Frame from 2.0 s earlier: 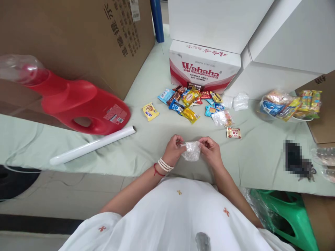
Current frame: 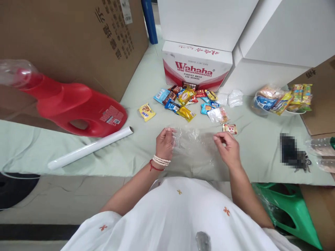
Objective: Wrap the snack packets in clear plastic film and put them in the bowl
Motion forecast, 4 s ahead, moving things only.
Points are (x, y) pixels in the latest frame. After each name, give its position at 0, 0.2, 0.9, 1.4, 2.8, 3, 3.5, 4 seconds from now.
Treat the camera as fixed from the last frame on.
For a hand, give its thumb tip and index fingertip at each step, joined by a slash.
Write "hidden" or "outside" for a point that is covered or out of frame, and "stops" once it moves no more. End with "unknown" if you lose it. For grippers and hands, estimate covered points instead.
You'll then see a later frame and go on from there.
left hand: (171, 127)/(175, 133) (171, 125)/(175, 132) (176, 137)/(173, 134) (176, 140)/(173, 141) (192, 146)/(187, 153) (188, 142)/(186, 144) (185, 143)/(177, 145) (167, 142)/(168, 138)
right hand: (215, 138)/(214, 139) (185, 150)/(186, 146) (180, 147)/(180, 144) (181, 144)/(180, 145) (202, 143)/(204, 146) (202, 143)/(204, 146) (217, 144)/(220, 145) (214, 145)/(217, 147)

